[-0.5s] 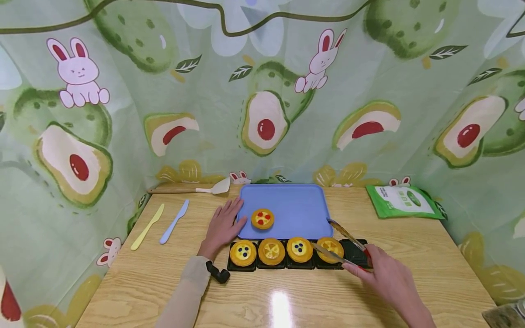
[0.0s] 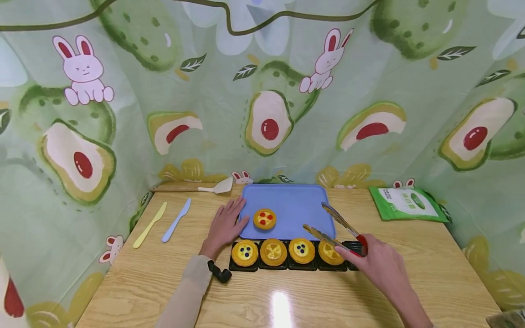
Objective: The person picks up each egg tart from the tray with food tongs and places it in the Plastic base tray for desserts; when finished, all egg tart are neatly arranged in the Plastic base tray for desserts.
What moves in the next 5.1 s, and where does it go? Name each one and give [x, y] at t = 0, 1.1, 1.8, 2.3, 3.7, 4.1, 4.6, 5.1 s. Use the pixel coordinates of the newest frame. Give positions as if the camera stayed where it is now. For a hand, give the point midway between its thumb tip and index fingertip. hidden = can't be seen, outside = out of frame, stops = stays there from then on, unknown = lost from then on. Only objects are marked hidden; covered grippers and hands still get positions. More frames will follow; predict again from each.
metal food tongs with red grips: [338, 234] [308, 214] [287, 222] [284, 226] [283, 224] [291, 223] [304, 224] [322, 228]
egg tart with red fruit topping: [265, 219] [265, 219] [265, 219] [265, 219] [266, 215] [274, 213] [286, 213] [302, 215]
right hand: [347, 247] [317, 229] [295, 232] [290, 234] [290, 230] [299, 231] [313, 235] [329, 241]

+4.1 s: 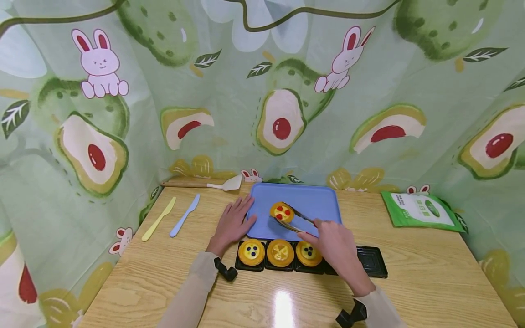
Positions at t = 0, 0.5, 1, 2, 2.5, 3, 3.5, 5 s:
metal food tongs with red grips: [300, 224] [314, 226] [332, 232] [375, 254] [391, 268] [391, 275] [391, 273] [421, 253]
egg tart with red fruit topping: [282, 213] [295, 214] [312, 217] [356, 235] [371, 249] [372, 257] stops
right hand: [307, 233] [322, 238] [339, 245] [383, 268] [396, 285] [397, 293] [399, 291] [422, 269]

